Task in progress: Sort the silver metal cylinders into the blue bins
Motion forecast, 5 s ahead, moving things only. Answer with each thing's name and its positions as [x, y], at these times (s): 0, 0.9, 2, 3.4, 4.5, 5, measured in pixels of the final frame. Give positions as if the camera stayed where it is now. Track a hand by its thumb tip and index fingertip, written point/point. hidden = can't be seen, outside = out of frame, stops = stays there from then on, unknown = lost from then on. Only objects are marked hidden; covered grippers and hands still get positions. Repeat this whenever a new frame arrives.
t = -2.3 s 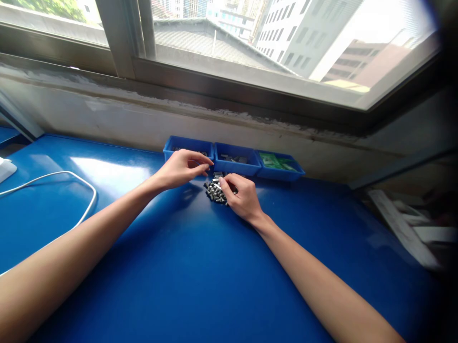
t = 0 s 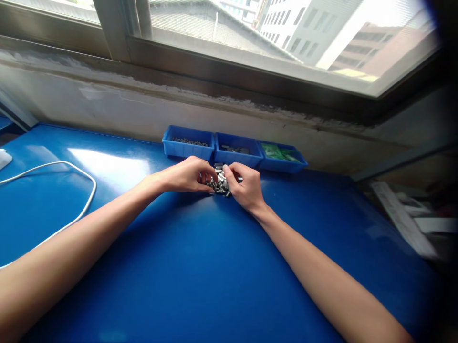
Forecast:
small silver metal cylinder: hidden [212, 177] [209, 179] [199, 137] hidden hidden
small silver metal cylinder: hidden hidden hidden hidden [213, 177] [220, 162]
left hand: [214, 191]/[217, 184] [213, 179]/[216, 177] [210, 182]/[212, 175] [205, 141]/[202, 135] [209, 178]/[213, 178] [223, 164]/[220, 163]

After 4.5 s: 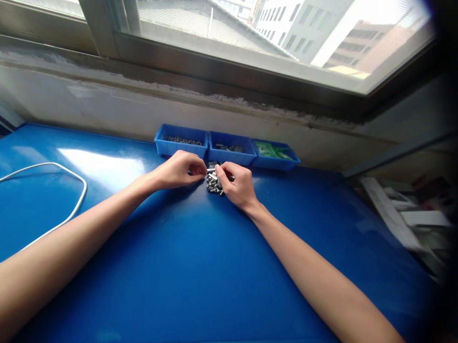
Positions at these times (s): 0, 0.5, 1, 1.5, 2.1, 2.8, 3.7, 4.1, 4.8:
small silver metal cylinder: [206, 175] [212, 161] [201, 144] hidden hidden hidden hidden hidden hidden
small silver metal cylinder: hidden hidden hidden [205, 174] [207, 174] [204, 146] hidden hidden hidden
left hand: [202, 177]/[206, 177] [215, 163]/[212, 162] [207, 147]/[202, 144] [205, 175]/[210, 172] [205, 175]/[208, 175] [208, 144]/[203, 146] [201, 177]/[207, 177] [207, 182]/[211, 176] [206, 174]/[211, 166]

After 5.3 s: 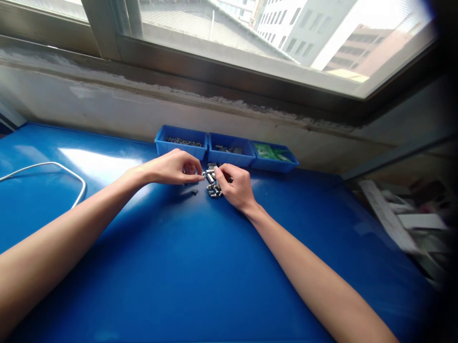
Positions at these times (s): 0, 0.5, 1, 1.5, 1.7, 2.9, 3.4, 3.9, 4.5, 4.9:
small silver metal cylinder: [203, 176] [200, 177] [208, 165] [196, 143] hidden hidden hidden hidden hidden hidden
small silver metal cylinder: hidden hidden hidden hidden hidden [203, 178] [207, 166] [188, 140] hidden hidden
left hand: [203, 181]/[201, 178] [198, 180]/[203, 178] [208, 164]/[212, 154] [198, 142]/[197, 138] [203, 159]/[206, 157] [204, 183]/[204, 180] [208, 169]/[203, 172] [193, 135]/[188, 131] [203, 179]/[206, 179] [209, 176]/[210, 173]

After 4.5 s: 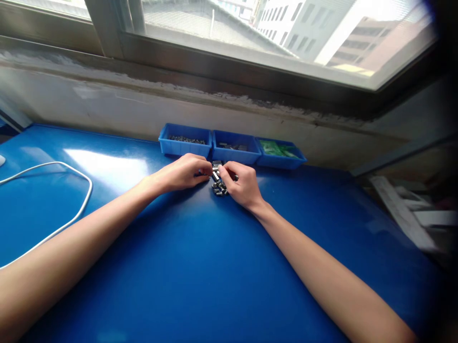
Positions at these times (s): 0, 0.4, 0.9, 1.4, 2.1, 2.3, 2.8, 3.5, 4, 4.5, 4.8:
small silver metal cylinder: [210, 175] [213, 172] [197, 140] hidden hidden hidden hidden hidden hidden hidden hidden
small silver metal cylinder: hidden hidden hidden hidden [217, 184] [215, 181] [214, 169] [200, 138] hidden hidden hidden
small silver metal cylinder: hidden hidden hidden hidden hidden hidden hidden hidden [216, 182] [213, 182] [216, 172]
left hand: [208, 177]/[212, 177] [214, 174]/[216, 171] [202, 142]/[198, 140] [214, 167]/[216, 166] [217, 187]/[219, 184] [215, 184]/[218, 181] [217, 173]/[214, 168] [205, 142]/[202, 139] [215, 186]/[221, 184] [210, 184]/[214, 184] [218, 176]/[220, 169]
right hand: [219, 167]/[224, 179] [219, 167]/[224, 180] [219, 167]/[224, 180] [236, 157]/[234, 171] [238, 171]/[238, 177] [238, 172]/[238, 177] [237, 172]/[238, 178] [235, 175]/[234, 180] stops

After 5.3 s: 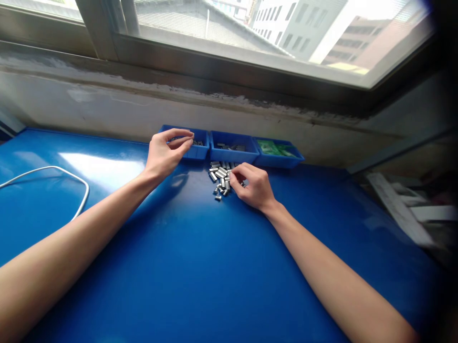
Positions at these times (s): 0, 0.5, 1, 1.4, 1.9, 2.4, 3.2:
small silver metal cylinder: hidden hidden [213, 184] [218, 164] [200, 143] hidden hidden
left hand: [199, 140]/[195, 137] [217, 192]/[221, 186] [210, 185]/[215, 185] [221, 165]/[219, 165] [203, 139]/[200, 129] [217, 188]/[226, 188] [217, 179]/[221, 182]

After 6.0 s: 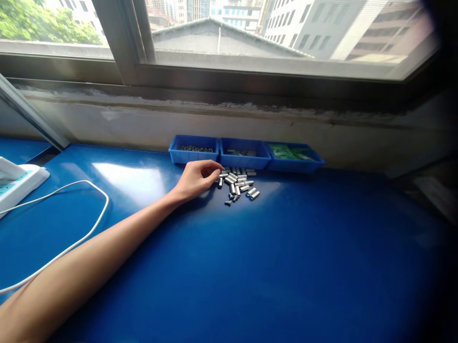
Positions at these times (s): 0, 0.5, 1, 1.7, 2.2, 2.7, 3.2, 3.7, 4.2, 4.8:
small silver metal cylinder: hidden hidden hidden hidden hidden [227, 194] [224, 174] [207, 153] hidden hidden
left hand: [220, 172]/[224, 171] [221, 178]/[227, 175] [233, 207]/[232, 198] [226, 194]/[235, 188] [224, 184]/[230, 174] [228, 196]/[229, 196] [228, 174]/[224, 171] [209, 155]/[212, 148] [229, 189]/[232, 193] [227, 189]/[231, 191]

